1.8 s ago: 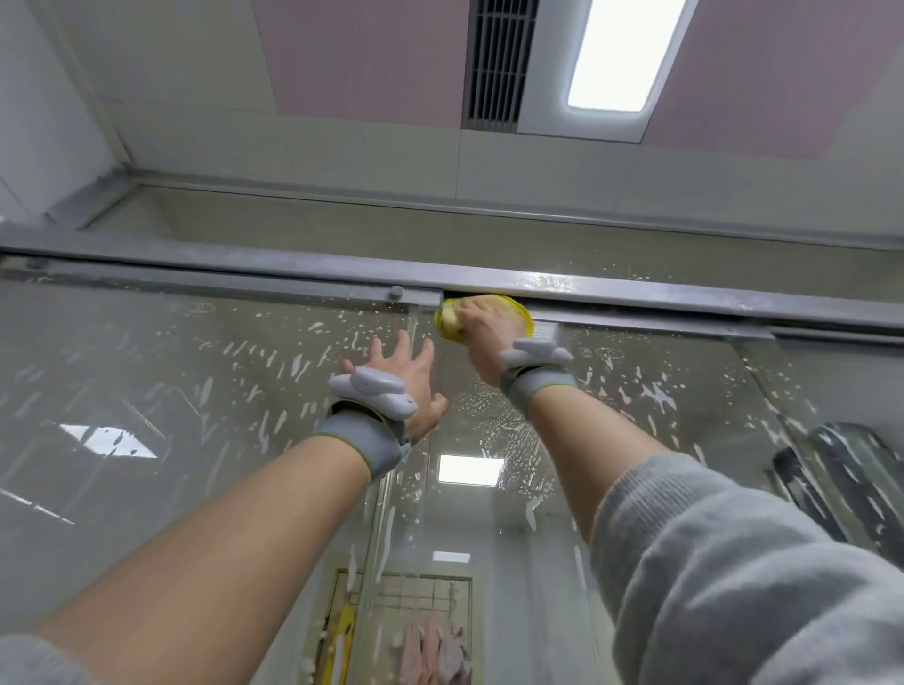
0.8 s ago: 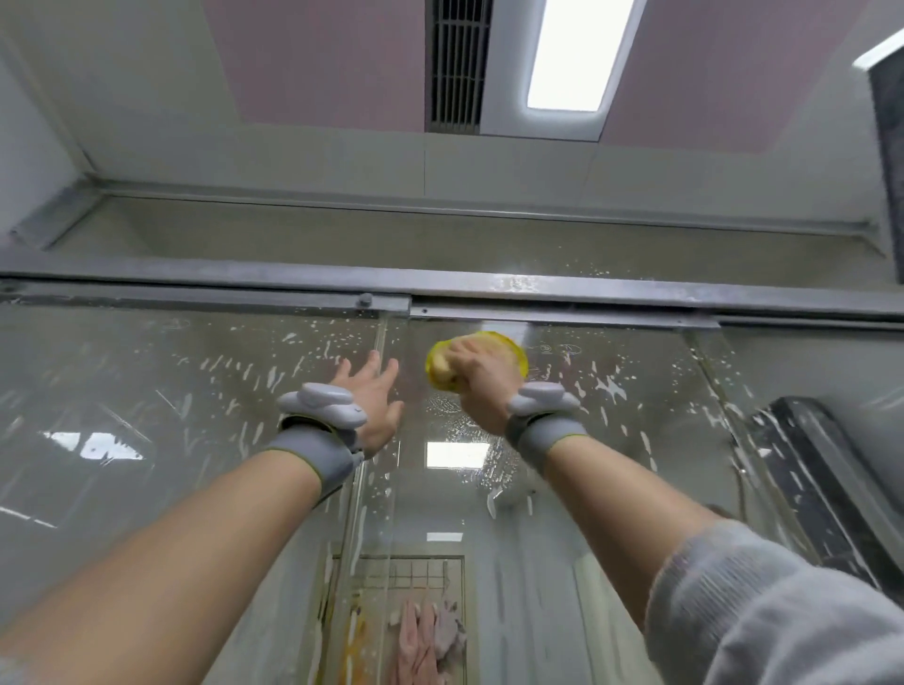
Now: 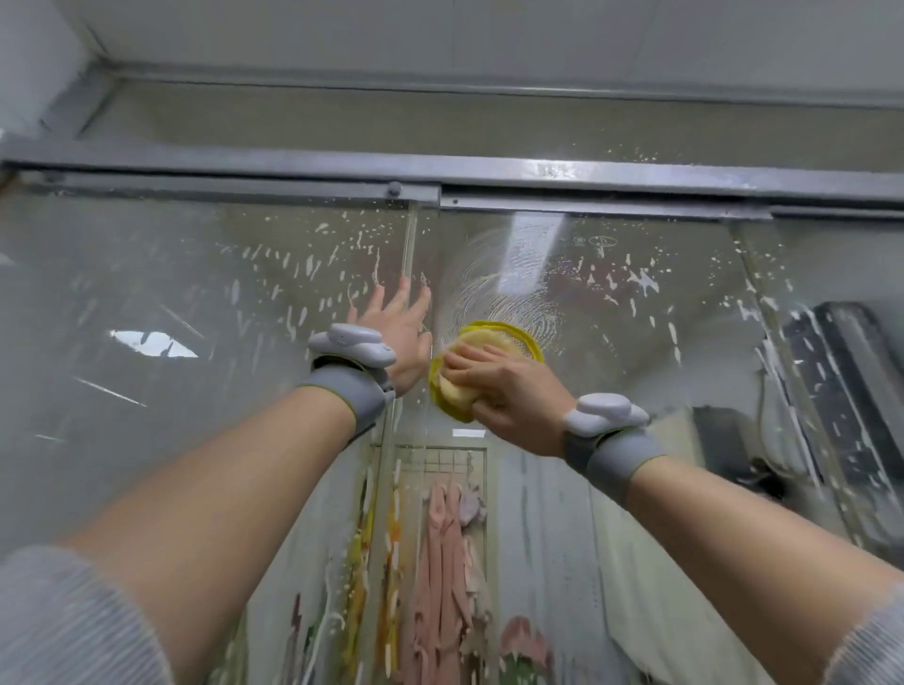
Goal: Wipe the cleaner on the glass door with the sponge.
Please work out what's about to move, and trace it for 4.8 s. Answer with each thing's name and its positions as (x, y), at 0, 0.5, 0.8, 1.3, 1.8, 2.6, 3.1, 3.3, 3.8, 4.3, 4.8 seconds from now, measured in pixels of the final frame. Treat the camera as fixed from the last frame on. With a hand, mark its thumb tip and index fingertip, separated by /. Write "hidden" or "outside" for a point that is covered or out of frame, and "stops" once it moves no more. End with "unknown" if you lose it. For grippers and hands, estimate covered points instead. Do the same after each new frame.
round yellow sponge: (484, 370) (548, 387) (525, 509) (516, 551) outside outside outside outside outside (651, 579) (609, 562)
left hand: (424, 330)/(424, 283) (427, 371)/(423, 327) (432, 426)/(419, 369) (400, 532)/(389, 456) (412, 666)/(389, 567) outside/(385, 652) outside/(433, 616) outside/(494, 631) outside/(535, 603) (516, 600)/(511, 512) (525, 510)/(519, 437)
right hand: (482, 408)/(448, 389) (534, 417)/(509, 383) (523, 551)/(484, 497) (494, 606)/(464, 555) outside outside outside outside outside (630, 628)/(614, 541) (586, 623)/(562, 533)

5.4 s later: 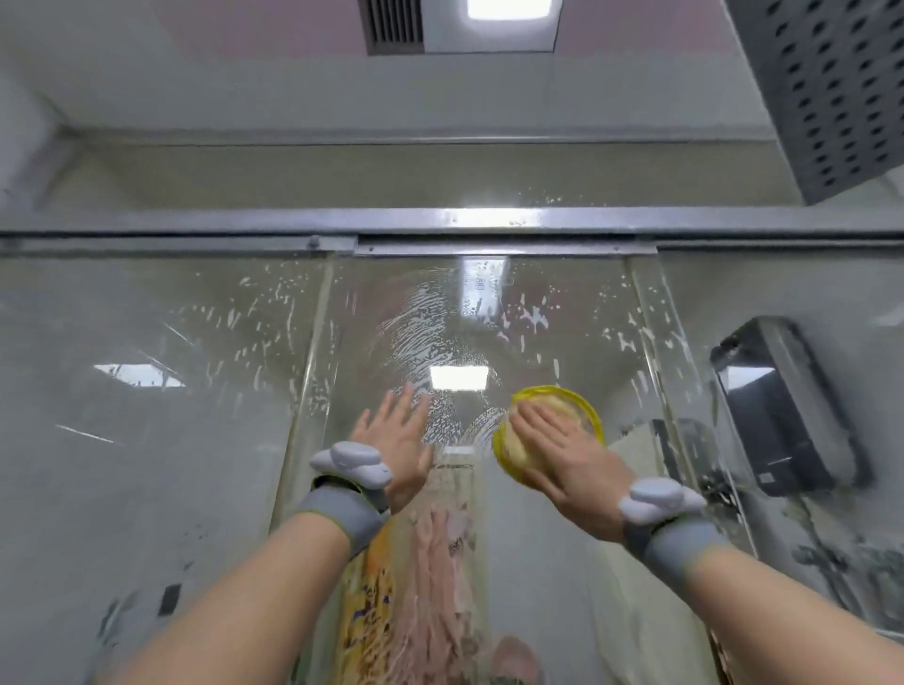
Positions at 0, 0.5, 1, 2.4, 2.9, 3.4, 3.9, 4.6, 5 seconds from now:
round yellow sponge: (547, 435) (497, 357) (543, 303) (626, 269) (611, 318) (662, 331) (664, 362) (663, 342) (608, 335)
left hand: (430, 434)/(427, 383) (449, 369)/(447, 327) (441, 307)/(443, 293) (531, 315)/(521, 284) (551, 294)/(542, 288) (552, 314)/(545, 293) (537, 347)/(529, 319) (536, 353)/(529, 330) (535, 372)/(531, 347)
right hand: (516, 461)/(510, 400) (467, 370)/(467, 324) (527, 306)/(513, 281) (597, 269)/(598, 250) (590, 344)/(570, 313) (647, 328)/(627, 303) (630, 375)/(626, 334) (638, 352)/(636, 311) (585, 344)/(582, 301)

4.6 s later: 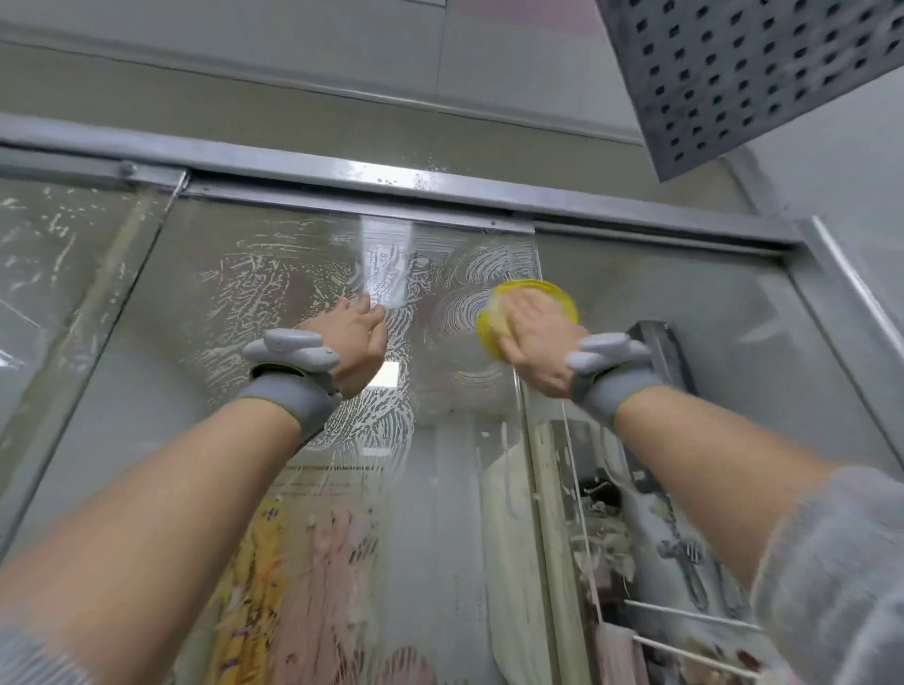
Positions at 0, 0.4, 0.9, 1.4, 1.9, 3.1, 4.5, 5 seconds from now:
round yellow sponge: (527, 321) (470, 310) (454, 455) (537, 528) (539, 403) outside outside outside
left hand: (382, 320)/(384, 297) (378, 341)/(384, 316) (378, 376)/(376, 348) (384, 467)/(386, 422) (389, 451)/(388, 399) outside/(302, 655) outside outside
right hand: (500, 330)/(503, 287) (443, 317)/(447, 271) (438, 505)/(413, 432) (521, 585)/(497, 493) (524, 440)/(503, 376) outside outside outside

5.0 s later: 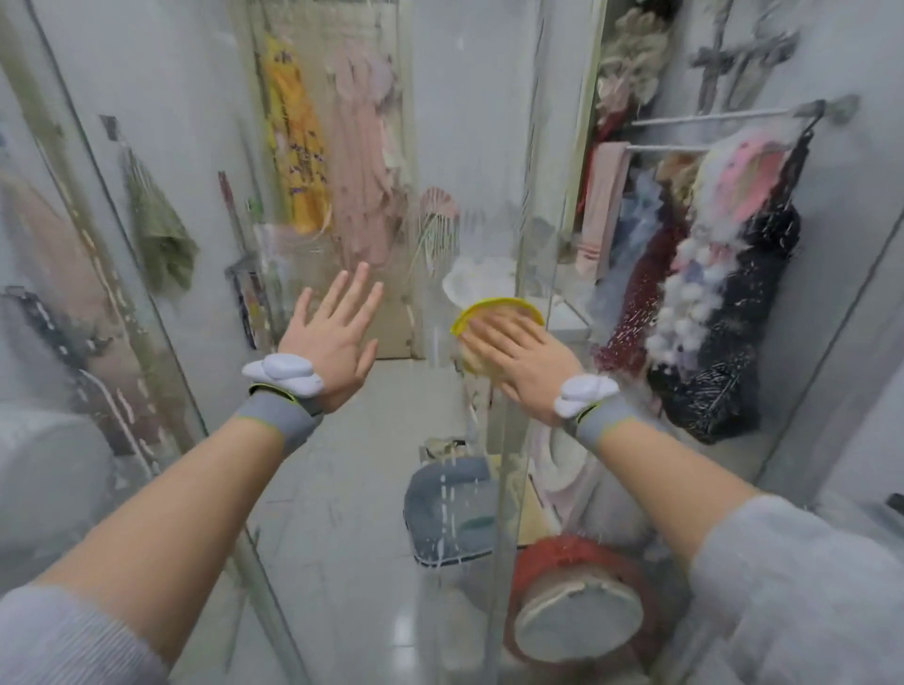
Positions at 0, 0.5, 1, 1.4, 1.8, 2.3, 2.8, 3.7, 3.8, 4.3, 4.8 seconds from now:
round yellow sponge: (499, 336) (399, 240) (233, 271) (235, 269) (237, 328) (248, 360) (281, 468) (301, 523) (319, 503) (329, 532) (326, 557)
left hand: (373, 338)/(376, 281) (224, 350)/(203, 281) (173, 366)/(136, 297) (154, 364)/(134, 292) (179, 369)/(150, 312) (190, 400)/(155, 356) (207, 451)/(182, 414) (223, 506)/(197, 476) (229, 516)/(203, 485) (255, 562)/(234, 532) (268, 603)/(253, 570)
right hand: (499, 380)/(470, 330) (361, 284)/(378, 219) (220, 329)/(195, 261) (231, 309)/(196, 254) (239, 369)/(202, 323) (244, 393)/(214, 349) (282, 496)/(256, 456) (306, 551)/(277, 518) (319, 527)/(294, 493) (325, 562)/(309, 521) (321, 584)/(304, 552)

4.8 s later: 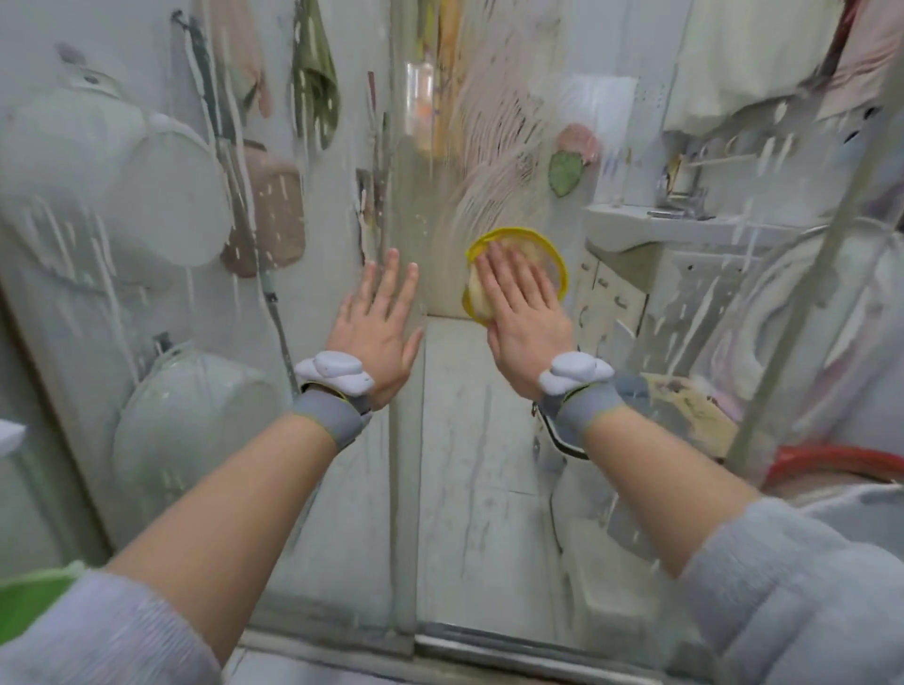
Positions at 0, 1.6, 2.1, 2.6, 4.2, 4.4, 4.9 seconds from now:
round yellow sponge: (516, 277) hidden hidden (436, 623) (509, 517) (518, 555) (562, 368)

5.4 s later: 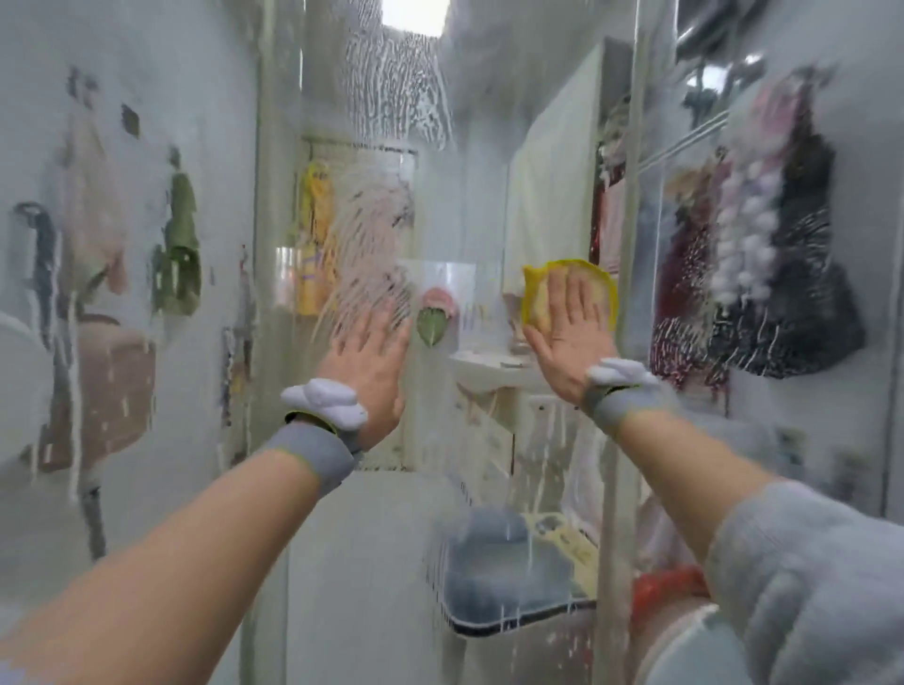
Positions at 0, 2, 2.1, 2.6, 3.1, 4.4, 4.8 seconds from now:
round yellow sponge: (569, 304) (643, 137) (647, 153) (548, 115) (546, 47) (560, 367) (559, 418)
left hand: (402, 378)/(407, 308) (498, 174)/(501, 128) (495, 164)/(504, 117) (468, 165)/(470, 118) (472, 163)/(468, 112) (482, 344)/(489, 288) (482, 392)/(493, 336)
right hand: (528, 328)/(560, 275) (608, 154)/(626, 104) (617, 157)/(644, 103) (537, 144)/(527, 80) (527, 84)/(519, 18) (535, 414)/(531, 354) (539, 460)/(535, 399)

